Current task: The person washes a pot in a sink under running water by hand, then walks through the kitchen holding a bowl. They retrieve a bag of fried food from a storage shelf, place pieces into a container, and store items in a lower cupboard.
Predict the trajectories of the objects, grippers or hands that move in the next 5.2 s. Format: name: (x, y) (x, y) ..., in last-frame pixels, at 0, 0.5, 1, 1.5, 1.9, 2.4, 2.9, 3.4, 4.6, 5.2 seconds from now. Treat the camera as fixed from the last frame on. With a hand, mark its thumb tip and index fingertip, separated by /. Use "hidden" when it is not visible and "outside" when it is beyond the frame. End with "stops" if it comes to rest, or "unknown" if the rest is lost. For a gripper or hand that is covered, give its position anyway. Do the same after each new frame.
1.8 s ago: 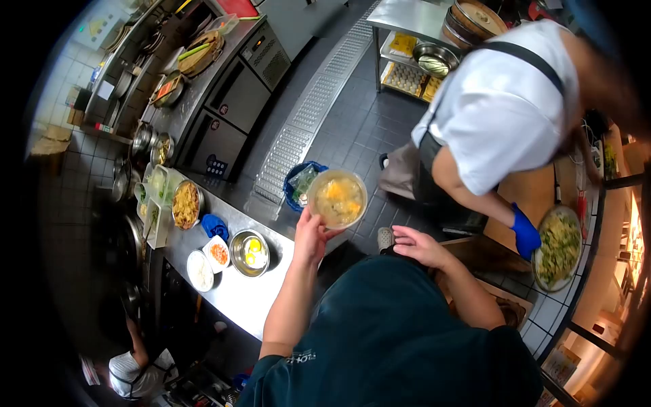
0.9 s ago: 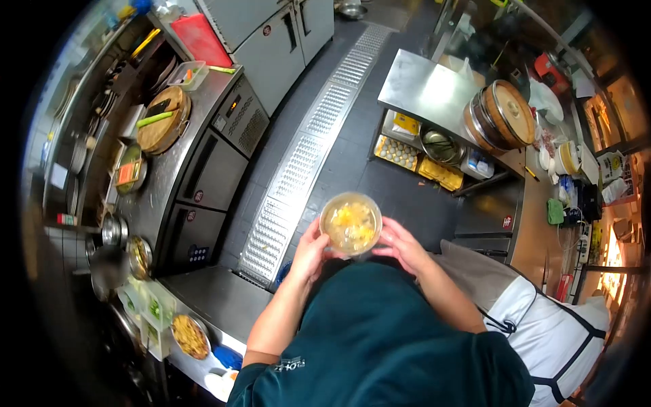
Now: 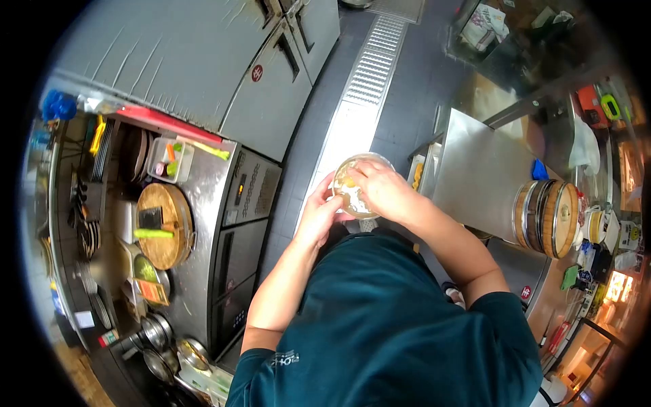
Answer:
round clear plastic container with yellow food: (361, 185) (338, 104) (347, 73) (410, 60) (457, 90) (468, 108) (479, 136) (482, 102) hidden hidden
left hand: (343, 197)/(339, 172) (311, 106)/(321, 93) (326, 75)/(336, 67) (393, 52)/(398, 48) (446, 77)/(451, 77) (439, 73)/(431, 77) (316, 91)/(310, 92) (340, 46)/(336, 46) outside outside
right hand: (363, 190)/(353, 170) (335, 120)/(326, 111) (353, 75)/(344, 64) (431, 69)/(433, 75) (468, 105)/(471, 111) (477, 122)/(479, 126) (483, 150)/(482, 151) (477, 107)/(493, 107) outside outside

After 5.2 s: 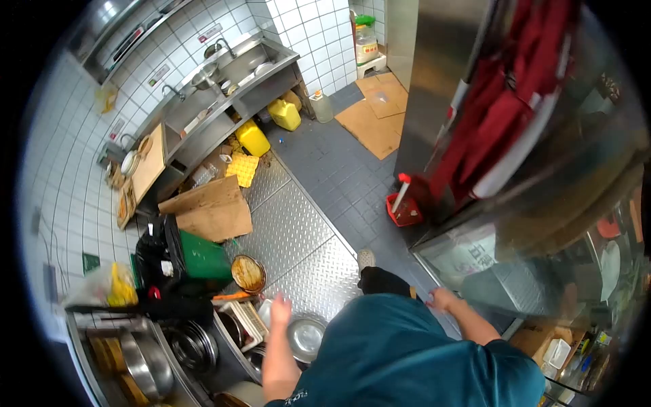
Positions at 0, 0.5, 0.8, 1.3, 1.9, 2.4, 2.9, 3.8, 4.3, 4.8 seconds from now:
left hand: (288, 302)/(282, 297) (290, 254)/(289, 257) (266, 141)/(265, 142) (331, 47)/(330, 47) outside outside outside outside outside outside
right hand: (425, 303)/(430, 294) (358, 135)/(363, 128) (360, 99)/(368, 97) (396, 50)/(404, 50) (426, 22)/(435, 19) (438, 1)/(448, 1) (438, 17)/(437, 25) (439, 22)/(437, 27) (440, 26)/(439, 30) (442, 32)/(442, 37)

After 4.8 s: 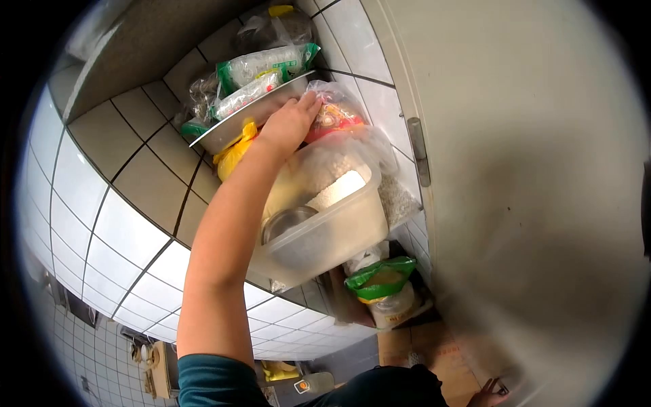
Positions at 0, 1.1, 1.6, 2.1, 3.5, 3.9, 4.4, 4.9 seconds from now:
metal tray holding green and white packets: (254, 115) (243, 99) (244, 103) (245, 108) (249, 116) (250, 117) (225, 130) (246, 116)
left hand: (300, 127)/(318, 101) (227, 101)/(228, 78) unknown
right hand: (504, 397)/(504, 388) (518, 399)/(517, 390) unknown

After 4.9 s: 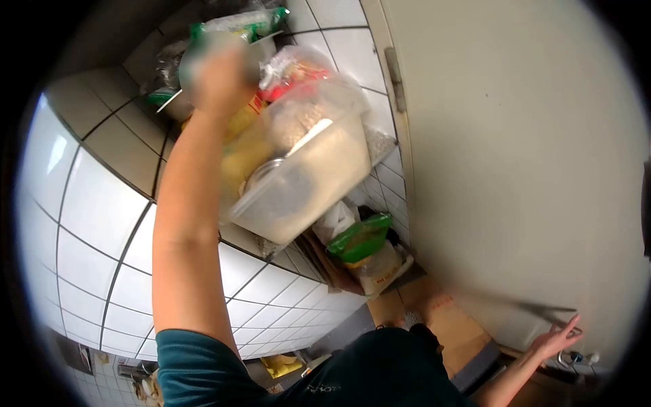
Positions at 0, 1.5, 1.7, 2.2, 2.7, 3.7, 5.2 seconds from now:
metal tray holding green and white packets: (217, 77) (179, 45) (178, 47) (180, 46) (179, 48) (181, 42) (182, 59)
knotted plastic bag with red and yellow packaging: (295, 73) (295, 73) (295, 73) (273, 63) (282, 47) (234, 31) (225, 87)
clear plastic bag of golden fried food: hidden hidden hidden hidden (252, 77) (252, 77) (283, 77)
left hand: (239, 63)/(241, 42) (193, 44)/(190, 21) (193, 43)/(190, 20) (192, 41)/(191, 19) (187, 40)/(190, 19) (188, 44)/(188, 18) (203, 49)/(199, 28)
right hand: (578, 315)/(581, 330) (266, 67)/(271, 63) (272, 48)/(278, 44) (251, 39)/(260, 39) (294, 13)/(285, 9) (265, 20)/(255, 19) (273, 62)/(276, 55)

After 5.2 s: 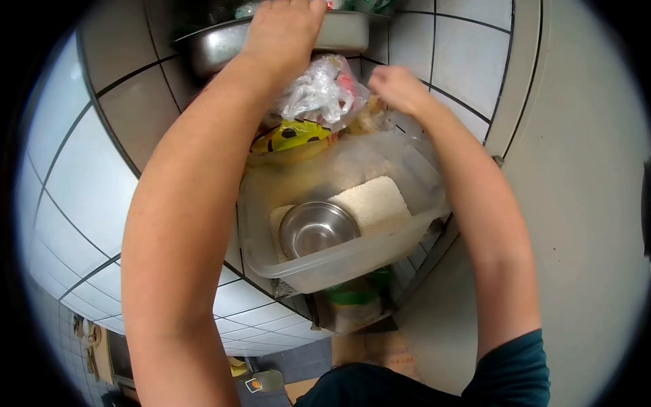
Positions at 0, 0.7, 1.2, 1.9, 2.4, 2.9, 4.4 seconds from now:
metal tray holding green and white packets: (279, 39) (281, 39) (282, 41) (279, 26) (282, 55) (287, 75) hidden
knotted plastic bag with red and yellow packaging: (313, 102) (313, 102) (313, 102) (316, 85) (353, 98) (369, 96) hidden
clear plastic bag of golden fried food: (369, 115) (368, 114) (409, 61) (443, 153) (443, 153) (483, 169) outside
left hand: (311, 41)/(319, 12) (295, 36)/(315, 18) (295, 37)/(310, 22) (293, 28)/outside (297, 63)/(308, 38) (302, 73)/(306, 56) outside
right hand: (369, 94)/(373, 88) (376, 84)/(377, 82) (456, 3)/(456, 2) (354, 91)/(345, 82) (378, 98)/(378, 94) (491, 6)/outside unknown

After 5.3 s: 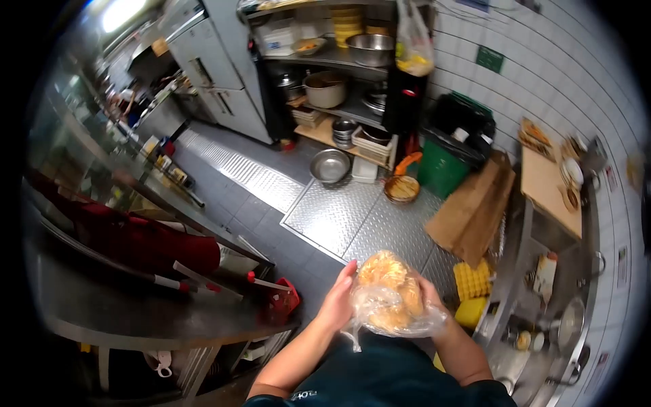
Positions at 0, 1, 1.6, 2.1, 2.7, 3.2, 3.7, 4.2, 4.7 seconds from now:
clear plastic bag of golden fried food: (391, 295) (275, 131) (223, 119) (200, 108) (178, 115) (162, 119) (148, 136) stops
left hand: (349, 278)/(353, 262) (251, 124)/(246, 130) (206, 115)/(203, 120) (186, 104)/(184, 106) (167, 105)/(165, 106) (152, 113)/(151, 114) (144, 126)/(143, 126) (143, 134)/(142, 135) (142, 134)/(140, 136)
right hand: (412, 274)/(394, 271) (270, 107)/(266, 110) (215, 101)/(214, 103) (193, 94)/(194, 96) (177, 103)/(179, 106) (159, 110)/(160, 112) (148, 127)/(144, 127) (142, 131)/(141, 132) (140, 132)/(140, 134)

